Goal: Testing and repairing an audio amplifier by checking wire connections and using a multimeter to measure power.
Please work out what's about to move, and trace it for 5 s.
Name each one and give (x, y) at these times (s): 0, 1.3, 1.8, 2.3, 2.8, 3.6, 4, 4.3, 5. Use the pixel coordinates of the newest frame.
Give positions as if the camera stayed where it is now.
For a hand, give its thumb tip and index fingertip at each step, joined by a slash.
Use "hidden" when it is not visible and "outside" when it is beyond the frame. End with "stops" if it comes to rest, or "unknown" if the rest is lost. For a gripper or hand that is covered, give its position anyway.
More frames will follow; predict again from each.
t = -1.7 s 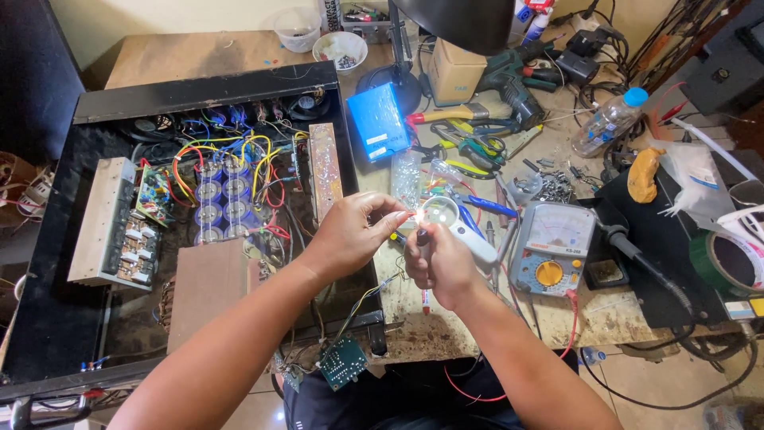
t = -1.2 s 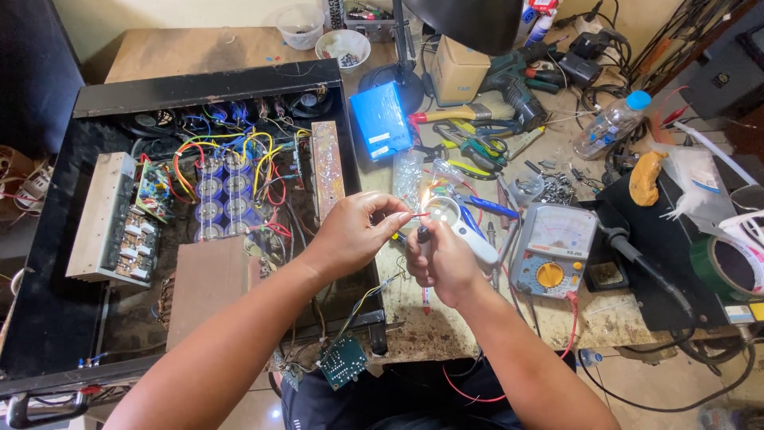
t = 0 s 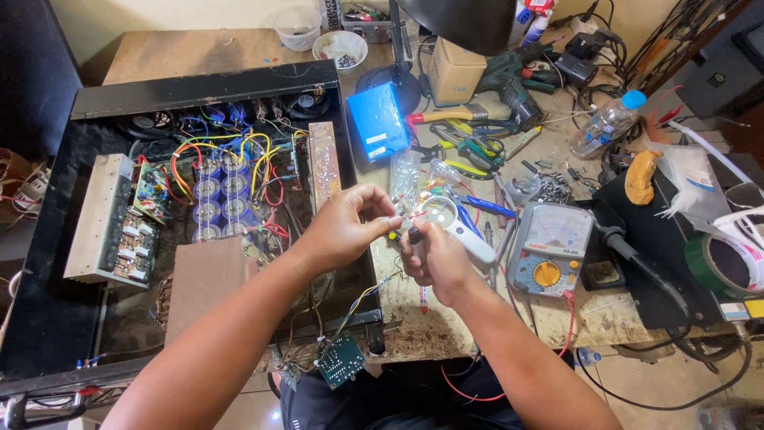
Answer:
small lighter: (415, 235) (423, 237) (461, 220) (438, 248) stops
small LED board with thin wires: (398, 215) (395, 224) (391, 231) (406, 250) (391, 239) (364, 229) (359, 245) (360, 246) (328, 297)
green circuit board with potentiometer: (340, 361) (340, 361) (340, 361) (340, 361) (340, 361) (340, 361) (340, 361) (332, 362) (216, 370)
left hand: (396, 225)/(397, 214) (400, 234)/(400, 221) (398, 242)/(405, 230) (392, 268)/(408, 251) (343, 230)/(348, 222) (238, 321)/(239, 312) (346, 400)/(306, 368) (335, 391)/(321, 376) (195, 402)/(190, 396)
right hand: (416, 221)/(406, 249) (426, 225)/(413, 252) (450, 234)/(454, 216) (448, 251)/(438, 241) (431, 254)/(423, 241) (375, 226)/(365, 214) (365, 246)/(348, 231) (362, 245)/(350, 236) (330, 296)/(330, 294)

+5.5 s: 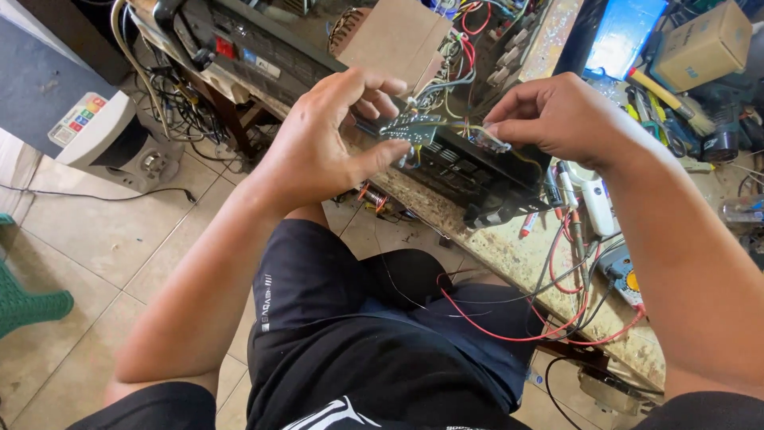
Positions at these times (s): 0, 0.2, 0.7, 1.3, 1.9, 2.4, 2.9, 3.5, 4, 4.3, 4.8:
left hand: (407, 149)/(402, 97) (407, 163)/(407, 122) (430, 243)/(426, 237) (437, 239)/(435, 235) (435, 235)/(433, 237) (434, 238)/(432, 239) (435, 235)/(433, 239) (439, 230)/(436, 233) (433, 228)/(436, 217) (437, 237)/(434, 196) (439, 240)/(432, 191)
right hand: (490, 132)/(488, 127) (480, 140)/(478, 136) (466, 148)/(465, 145) (458, 152)/(453, 152) (469, 140)/(460, 143) (476, 135)/(462, 132) (489, 140)/(472, 146) (492, 135)/(489, 148) (495, 138)/(470, 157) (491, 143)/(489, 154) (497, 140)/(495, 156)

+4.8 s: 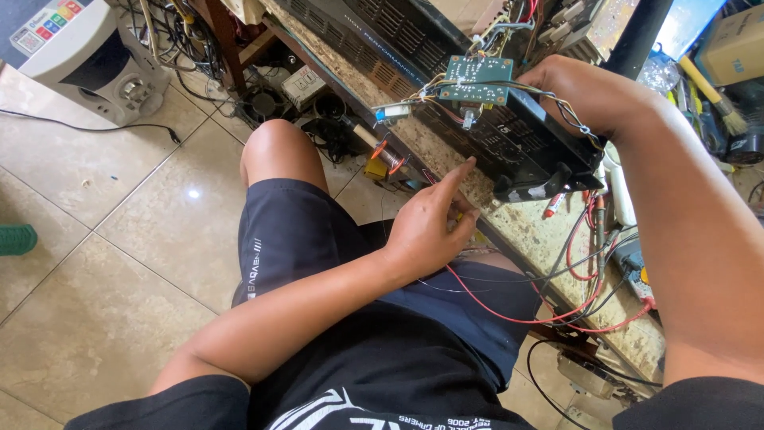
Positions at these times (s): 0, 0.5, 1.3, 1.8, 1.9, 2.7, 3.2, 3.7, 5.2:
left hand: (473, 213)/(473, 157) (478, 212)/(477, 173) (473, 275)/(479, 285) (344, 421)/(351, 417) (325, 413)/(332, 410) (335, 272)/(337, 265) (314, 225)/(310, 221) (369, 245)/(358, 245) (376, 195)/(376, 188)
right hand: (554, 109)/(550, 125) (514, 115)/(519, 129) (518, 103)/(499, 110) (513, 98)/(496, 100) (513, 100)/(496, 103) outside unknown

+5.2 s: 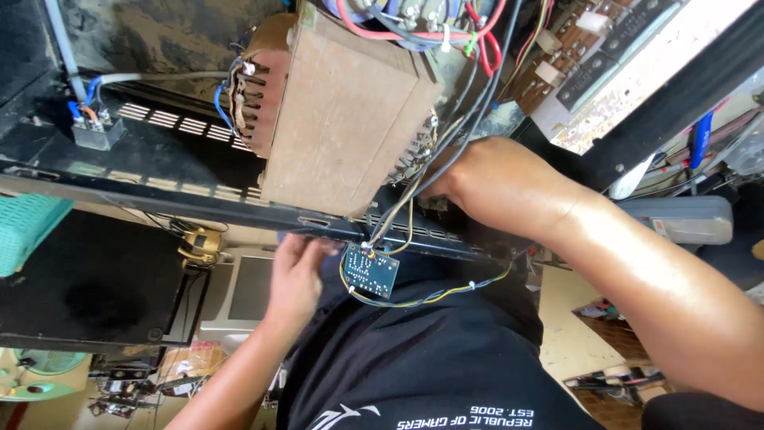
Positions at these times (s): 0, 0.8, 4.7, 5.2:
left hand: (328, 246)/(327, 237) (242, 223)/(232, 215) (277, 210)/(267, 209) (288, 214)/(286, 209)
right hand: (433, 182)/(430, 195) (448, 180)/(444, 195) unknown

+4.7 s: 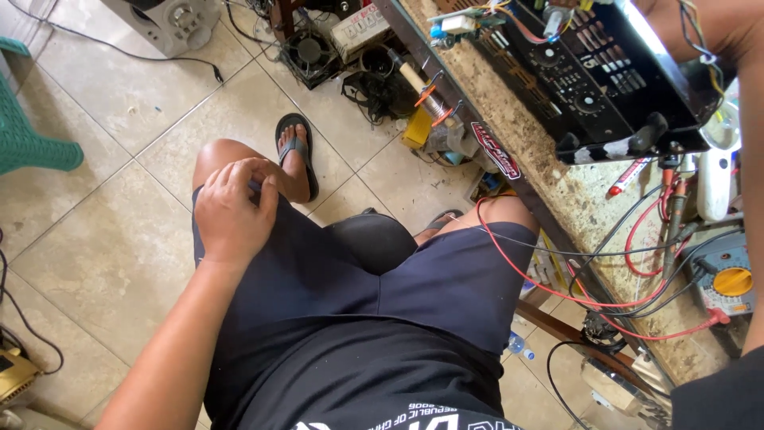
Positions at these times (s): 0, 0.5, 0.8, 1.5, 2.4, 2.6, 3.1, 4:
small LED board with thin wires: hidden hidden hidden hidden (627, 35) hidden hidden outside
left hand: (274, 179)/(266, 165) (295, 177)/(294, 171) (328, 173)/(326, 162) outside (641, 6)/(648, 13) (605, 60)/(600, 58) (577, 78)/(570, 89) outside

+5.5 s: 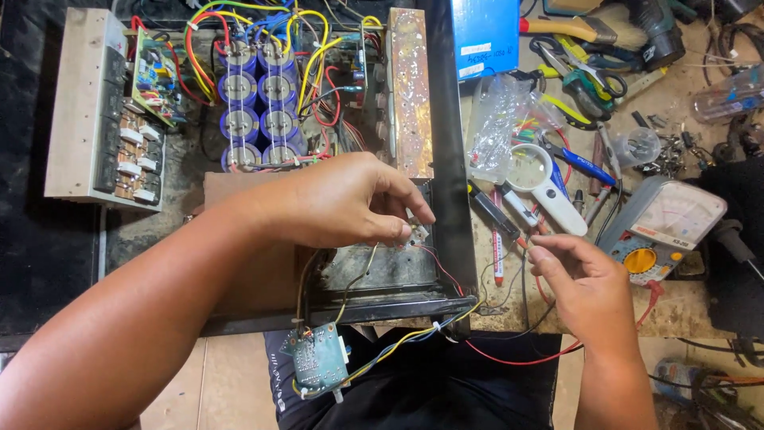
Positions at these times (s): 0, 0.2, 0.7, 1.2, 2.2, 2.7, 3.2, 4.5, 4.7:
small LED board with thin wires: (414, 234) (411, 235) (391, 230) (398, 215) (402, 190) (417, 191) (416, 199) (413, 204) (410, 209)
left hand: (409, 234)/(431, 228) (407, 228)/(428, 228) (410, 206)/(414, 207) (405, 208)/(413, 208) (397, 200)/(412, 186) (406, 188)/(424, 168) (410, 203)/(420, 178) (413, 194)/(432, 183) (409, 195)/(429, 186)
right hand: (537, 251)/(533, 242) (540, 248)/(541, 237) (531, 202)/(535, 192) (511, 288)/(490, 275) (433, 269)/(418, 277) (438, 201)/(434, 186) (437, 203)/(430, 196) (432, 203)/(432, 196) (430, 203)/(430, 198)

